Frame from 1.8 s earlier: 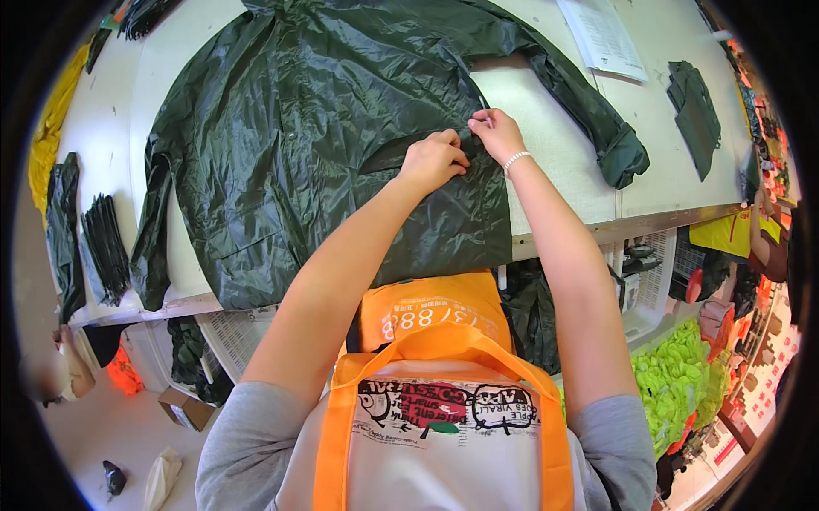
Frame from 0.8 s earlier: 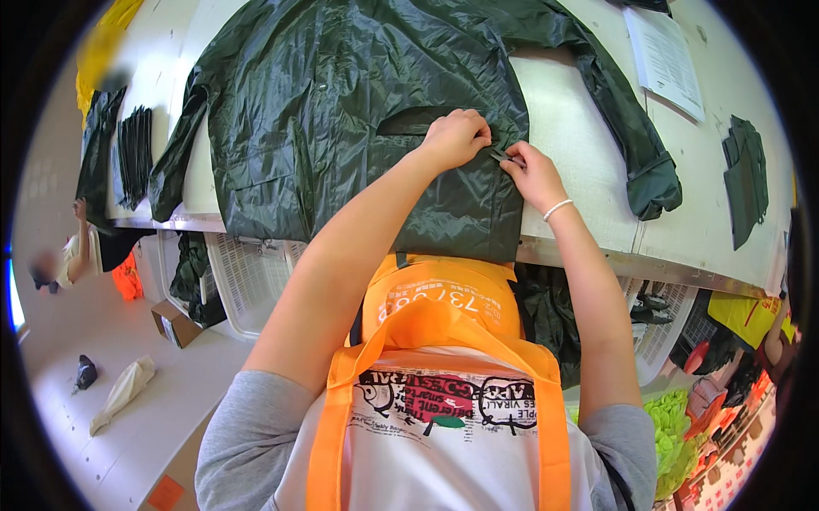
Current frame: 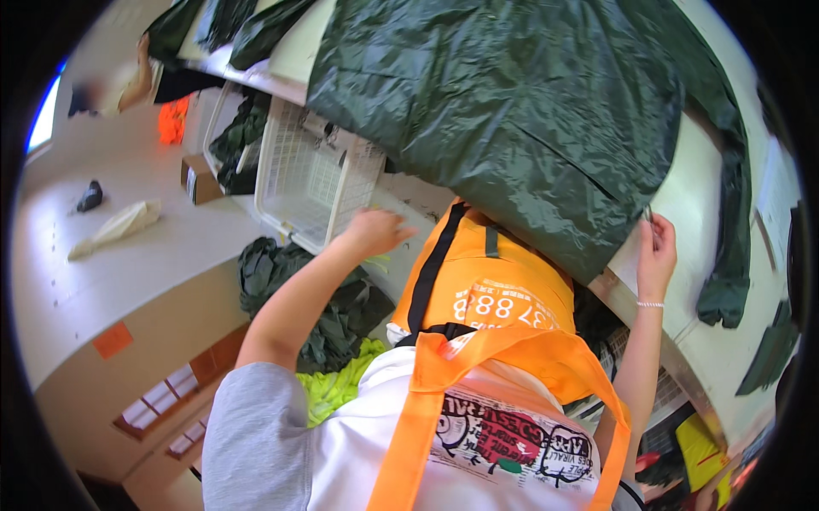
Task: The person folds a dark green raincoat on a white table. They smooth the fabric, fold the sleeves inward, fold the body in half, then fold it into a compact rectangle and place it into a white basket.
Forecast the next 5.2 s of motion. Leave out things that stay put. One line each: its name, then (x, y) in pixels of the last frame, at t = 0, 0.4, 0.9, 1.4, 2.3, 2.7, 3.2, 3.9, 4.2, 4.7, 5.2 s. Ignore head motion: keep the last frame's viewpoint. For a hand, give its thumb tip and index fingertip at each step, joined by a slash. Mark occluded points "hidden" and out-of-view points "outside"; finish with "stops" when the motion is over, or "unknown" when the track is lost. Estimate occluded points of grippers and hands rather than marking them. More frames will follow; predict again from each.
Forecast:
dark green raincoat: (512, 96) (512, 96) (561, 69) (596, 53) (618, 23) (615, 21) (620, 20) (613, 18) outside outside (658, 6)
small thread snips: (649, 216) (643, 220) (722, 326) (726, 320) (739, 297) (727, 261) (730, 259) (742, 258) (736, 252) (752, 325) (718, 370)
left hand: (411, 231)/(401, 224) (464, 265)/(471, 259) (483, 237)/(477, 253) (669, 250)/(692, 202) (695, 258)/(707, 242) (692, 251)/(707, 236) (692, 253)/(709, 239) (708, 255)/(699, 232) (727, 124)/(724, 123) (750, 188)/(748, 158) (716, 237)/(756, 243)
right hand: (645, 223)/(650, 216) (638, 223)/(643, 214) (716, 304)/(723, 313) (675, 285)/(677, 298) (735, 281)/(744, 267) (716, 267)/(733, 252) (723, 261)/(737, 249) (738, 241)/(742, 267) (705, 222)/(714, 225) (729, 290)/(750, 319) (719, 341)/(723, 362)

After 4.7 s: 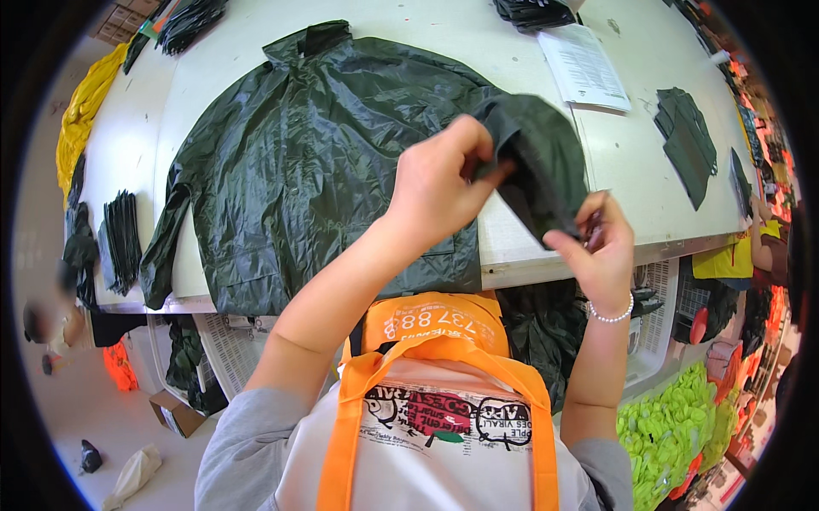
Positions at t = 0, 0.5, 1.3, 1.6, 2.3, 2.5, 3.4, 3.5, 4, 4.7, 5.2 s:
dark green raincoat: (320, 166) (330, 165) (344, 170) (350, 169) (318, 175) (319, 162) (338, 163) (334, 163) (287, 134) (287, 125) (280, 123)
small thread snips: (592, 230) (607, 274) (559, 263) (572, 265) hidden hidden hidden hidden (307, 70) (300, 38) hidden
left hand: (500, 164)/(474, 157) (500, 226)/(518, 207) (511, 247)/(509, 250) (515, 245)/(510, 247) (294, 296)/(265, 270) (304, 244)/(268, 213) (319, 289)/(293, 260) (303, 294)/(290, 273) (289, 50)/(288, 36) (305, 30)/(302, 36) (244, 119)/(242, 106)
right hand: (551, 234)/(586, 230) (589, 258)/(603, 268) (544, 274)/(559, 258) (554, 274)/(567, 260) (434, 288)/(435, 258) (436, 218)/(441, 189) (474, 265)/(474, 241) (469, 251)/(469, 232) (305, 76)/(312, 64) (300, 41)/(303, 34) (361, 106)/(359, 100)

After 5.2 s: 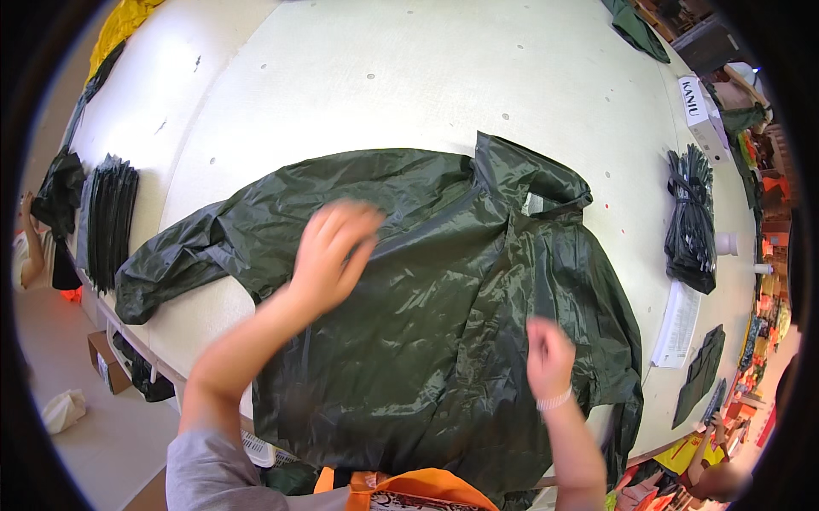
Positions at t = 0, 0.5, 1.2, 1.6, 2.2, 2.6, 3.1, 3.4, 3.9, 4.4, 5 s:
dark green raincoat: (435, 313) (438, 325) (442, 359) (441, 390) (454, 440) (458, 433) (445, 502) outside outside outside outside
small thread snips: hidden hidden hidden hidden hidden (474, 502) outside outside outside outside outside
left hand: (366, 241)/(375, 223) (357, 427)/(350, 394) (388, 430)/(387, 396) (424, 340)/(417, 302) (394, 499)/(396, 493) (327, 451)/(310, 437) (351, 510)/(357, 505) outside outside outside outside
right hand: (529, 332)/(532, 324) (512, 434)/(529, 412) (495, 442)/(505, 422) (539, 353)/(549, 334) (444, 476)/(444, 472) (455, 478)/(454, 474) outside/(419, 501) outside outside/(390, 509) outside outside

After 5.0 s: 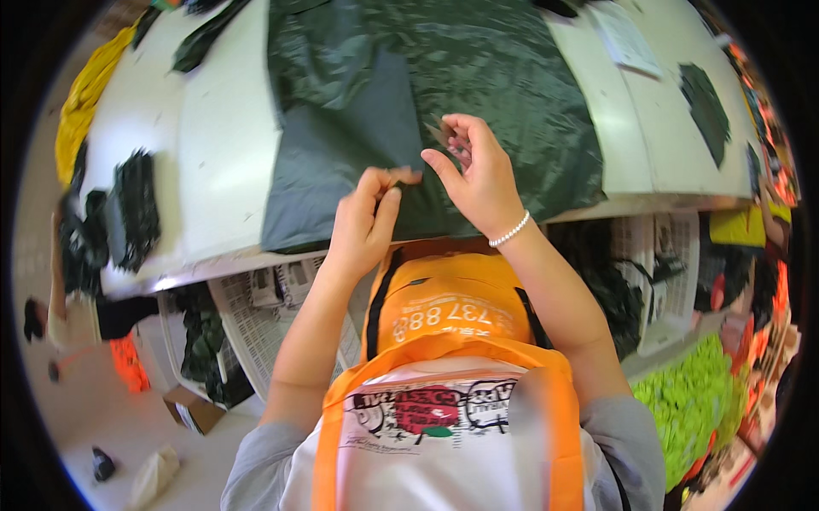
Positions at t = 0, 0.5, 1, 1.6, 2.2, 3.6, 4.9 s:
dark green raincoat: (416, 96) (444, 79) (416, 76) (430, 62) (424, 277) (299, 138) (385, 124)
small thread snips: (444, 138) (611, 106) (651, 105) stops
left hand: (398, 194)/(398, 186) (469, 157)/(457, 142) (471, 225)/(456, 186) (506, 55)/(497, 46) unknown
right hand: (427, 155)/(447, 124) (572, 248)/(578, 250) (648, 111)/(652, 109) (540, 90)/(515, 89) (544, 152)/(542, 126) (374, 102)/(364, 69) (620, 233)/(626, 235)

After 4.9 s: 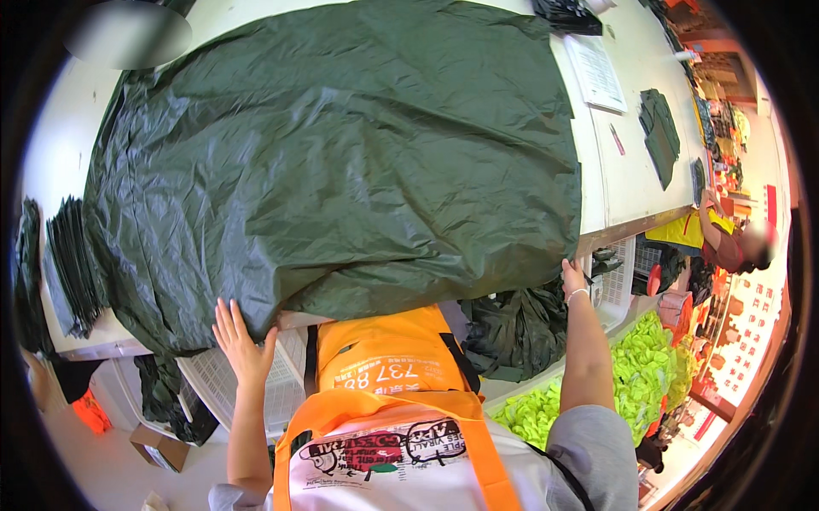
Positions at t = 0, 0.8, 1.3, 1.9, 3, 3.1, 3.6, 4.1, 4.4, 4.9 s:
dark green raincoat: (346, 166) (366, 155) (360, 151) (379, 140) (409, 152) (400, 158) (318, 186) (255, 206) (242, 190) (298, 178)
left hand: (266, 326)/(230, 296) (215, 323)/(189, 315) (198, 305)/(171, 291) (265, 116)/(242, 96) (235, 238)/(206, 223) (240, 240)/(211, 222) (209, 308)/(189, 319) (166, 324)/(179, 334) (131, 299)/(145, 306) (171, 348)/(178, 341)
right hand: (571, 262)/(575, 261) (592, 200)/(596, 209) (583, 132)/(581, 136) (530, 10)/(534, 18) (565, 218)/(584, 192) (582, 226)/(600, 211) (601, 245)/(600, 249) (336, 225)/(334, 187) (329, 189)/(334, 151) (447, 300)/(453, 258)

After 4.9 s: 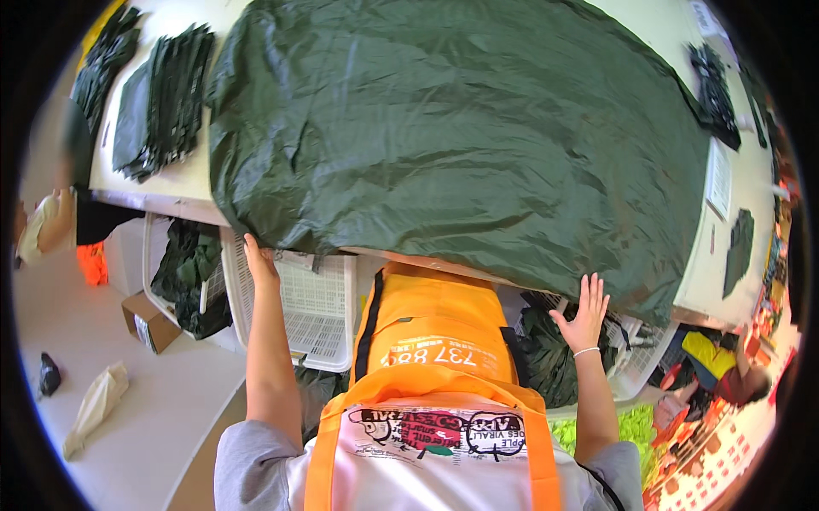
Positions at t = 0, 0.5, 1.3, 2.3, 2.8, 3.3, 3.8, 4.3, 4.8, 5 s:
dark green raincoat: (467, 134) (478, 160) (467, 94) (418, 100) (458, 82) (509, 87) (484, 65) (509, 81) (548, 112) (514, 134)
left hand: (244, 233)/(252, 229) (201, 276)/(220, 264) (230, 176)/(219, 165) (233, 147)/(227, 162) (224, 150)/(223, 138) (418, 89)/(412, 56) (372, 87)/(366, 48) outside (236, 130)/(232, 114) (277, 160)/(272, 140)
right hand: (563, 305)/(587, 273) (640, 327)/(639, 319) (603, 184)/(608, 154) (330, 233)/(342, 235) (608, 117)/(626, 107) (649, 165)/(648, 175) (577, 144)/(592, 117) (636, 63)/(628, 49) (697, 232)/(695, 198) (662, 241)/(664, 209)

